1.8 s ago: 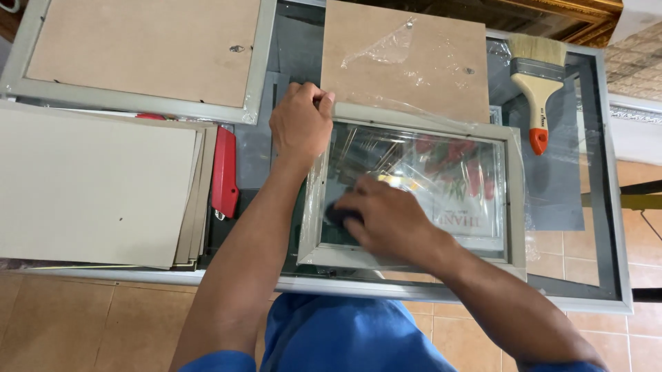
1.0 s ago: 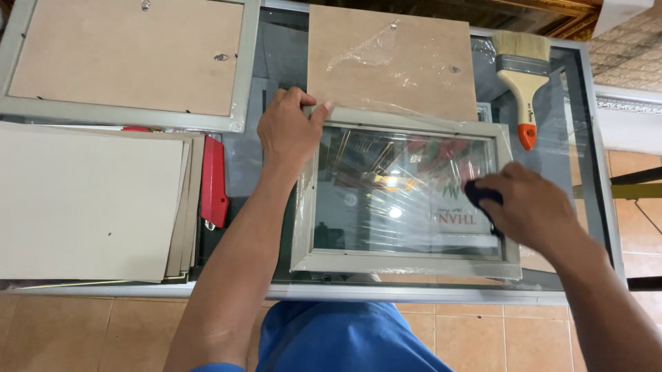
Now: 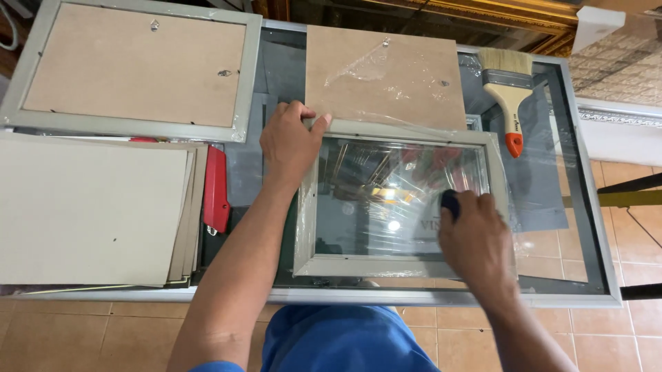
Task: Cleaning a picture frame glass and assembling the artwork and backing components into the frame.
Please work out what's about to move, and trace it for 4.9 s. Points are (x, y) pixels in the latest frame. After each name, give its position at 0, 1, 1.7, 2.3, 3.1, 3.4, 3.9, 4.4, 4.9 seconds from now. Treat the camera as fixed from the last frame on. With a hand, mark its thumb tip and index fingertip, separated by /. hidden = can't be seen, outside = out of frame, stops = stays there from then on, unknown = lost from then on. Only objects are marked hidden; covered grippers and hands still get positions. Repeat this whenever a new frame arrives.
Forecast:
dark navy cloth: (451, 205) (345, 171) (324, 154) (327, 143) (472, 174) (474, 167) (429, 226) (404, 234) (468, 237)
left hand: (325, 120)/(311, 120) (326, 120)/(310, 120) (311, 113)/(304, 120) (313, 108)/(306, 117) (319, 120)/(307, 123) stops
right hand: (444, 214)/(458, 209) (344, 184)/(354, 164) (327, 165)/(323, 153) (330, 145)/(328, 136) (472, 171)/(481, 158) (467, 169)/(479, 154) (454, 257)/(422, 208) (405, 255)/(416, 219) (468, 256)/(481, 226)

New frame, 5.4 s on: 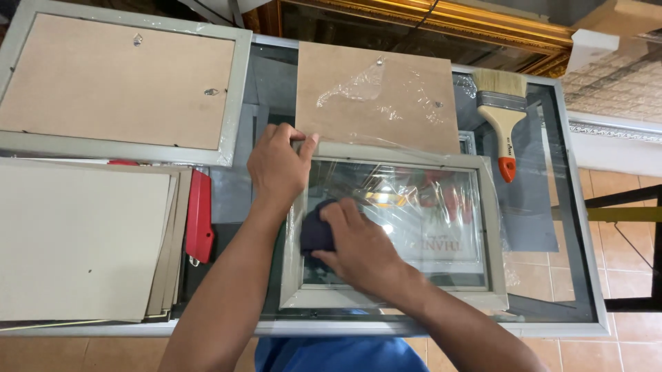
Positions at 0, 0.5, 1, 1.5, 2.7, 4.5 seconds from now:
dark navy cloth: (318, 229) (355, 213) (447, 196) (375, 189) (555, 198) (582, 203)
left hand: (312, 139)/(300, 142) (312, 137)/(297, 139) (310, 138)/(297, 142) (308, 134)/(298, 141) (310, 157)/(306, 138) unknown
right hand: (317, 257)/(326, 217) (355, 233)/(364, 196) (439, 209)/(460, 182) (376, 206)/(386, 172) (538, 198)/(574, 168) (466, 200)/(466, 154)

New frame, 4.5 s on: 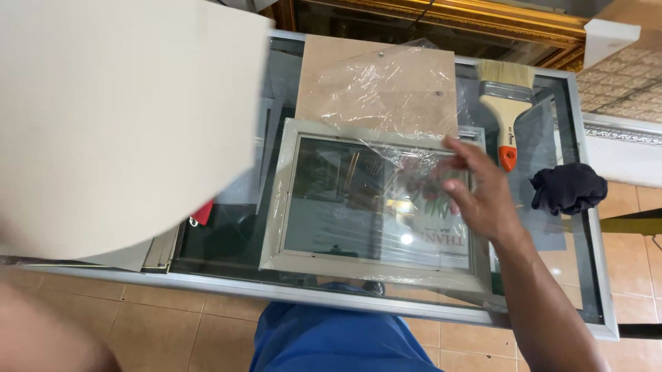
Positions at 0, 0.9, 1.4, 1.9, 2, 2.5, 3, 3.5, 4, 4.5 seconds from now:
red tulip print sheet with pale back: hidden (415, 195) (402, 234) (382, 204) (378, 201) (378, 206) (378, 201) (380, 200) (371, 204) (371, 204)
clear plastic film: (383, 98) (383, 98) (383, 98) (383, 98) (383, 98) (383, 98) (383, 98) (386, 80) (394, 101) (401, 82)
right hand: (445, 182)/(449, 137) (513, 222)/(527, 230) (516, 237)/(525, 225) (425, 253)/(430, 216) (411, 252)/(418, 211) (395, 246)/(408, 189) (403, 100)/(420, 61) (408, 92)/(401, 75) (434, 124)/(460, 87) (481, 98)/(489, 81)

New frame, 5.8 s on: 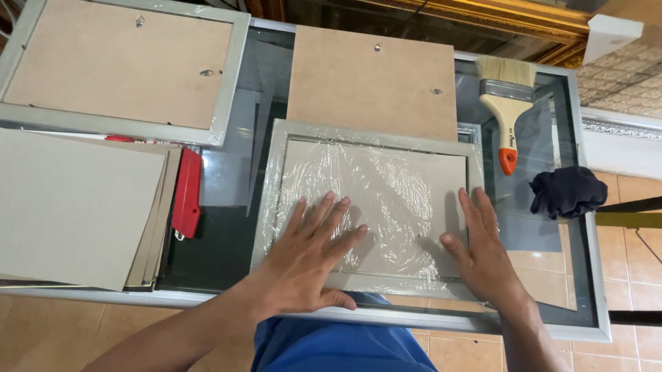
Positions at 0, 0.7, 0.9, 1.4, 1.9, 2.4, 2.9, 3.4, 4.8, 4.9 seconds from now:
brown backing board with metal hangers: (372, 83) (372, 83) (372, 83) (375, 86) (398, 46) (357, 232) (370, 207) (371, 210) (360, 202) (361, 203)
clear plastic film: (372, 204) (362, 201) (362, 201) (361, 201) (356, 204) (350, 146) hidden hidden hidden hidden
left hand: (355, 308)/(362, 226) (372, 302)/(375, 233) (390, 305)/(390, 240) (389, 297)/(388, 249) (385, 295)/(377, 247) (380, 304)/(387, 278) (382, 300)/(373, 274) (305, 269)/(278, 221) (459, 218)/(457, 211) (457, 220)/(456, 212)
right hand: (442, 238)/(459, 194) (419, 213)/(418, 179) (405, 120)/(406, 82) (390, 75)/(407, 34) (500, 1)/outside (392, 260)/(379, 207) (394, 274)/(371, 221) (390, 285)/(424, 224) (463, 230)/(465, 226) (465, 229)/(468, 224)

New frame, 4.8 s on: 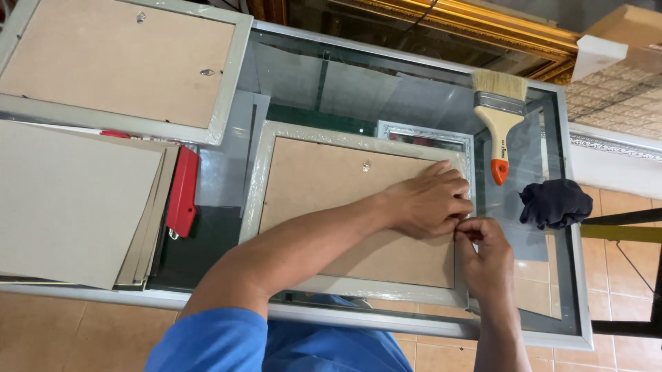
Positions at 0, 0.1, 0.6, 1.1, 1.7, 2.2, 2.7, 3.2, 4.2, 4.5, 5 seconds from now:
left hand: (454, 221)/(452, 215) (452, 223)/(451, 215) (455, 220)/(454, 215) (455, 219)/(453, 216) (448, 226)/(456, 207) (451, 206)/(453, 168) (450, 200)/(440, 151) (455, 214)/(447, 164) (322, 138)/(323, 134) (325, 130)/(324, 131) (300, 138)/(300, 136)
right hand: (457, 234)/(459, 229) (459, 233)/(462, 228) (459, 233)/(464, 227) (461, 232)/(463, 226) (458, 231)/(462, 229) (429, 250)/(442, 229) (416, 281)/(433, 241) (414, 281)/(429, 245) (422, 161)/(423, 153) (426, 156)/(428, 152) (443, 175)/(447, 166)

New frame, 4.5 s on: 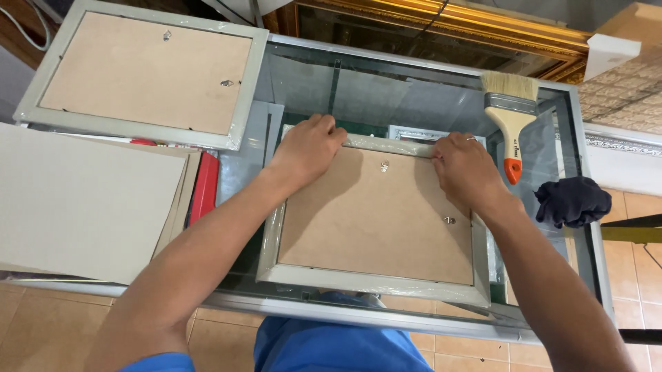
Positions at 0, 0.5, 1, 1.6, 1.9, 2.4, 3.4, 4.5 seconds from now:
left hand: (337, 139)/(335, 140) (313, 147)/(313, 145) (277, 198)/(272, 205) (290, 219)/(292, 215) (305, 264)/(311, 257) (300, 259)/(288, 269) (326, 132)/(336, 131) (287, 200)/(276, 199)
right hand: (437, 161)/(438, 157) (454, 179)/(458, 170) (473, 219)/(478, 225) (461, 245)/(466, 245) (433, 281)/(431, 268) (441, 278)/(446, 287) (442, 158)/(440, 159) (473, 222)/(484, 237)

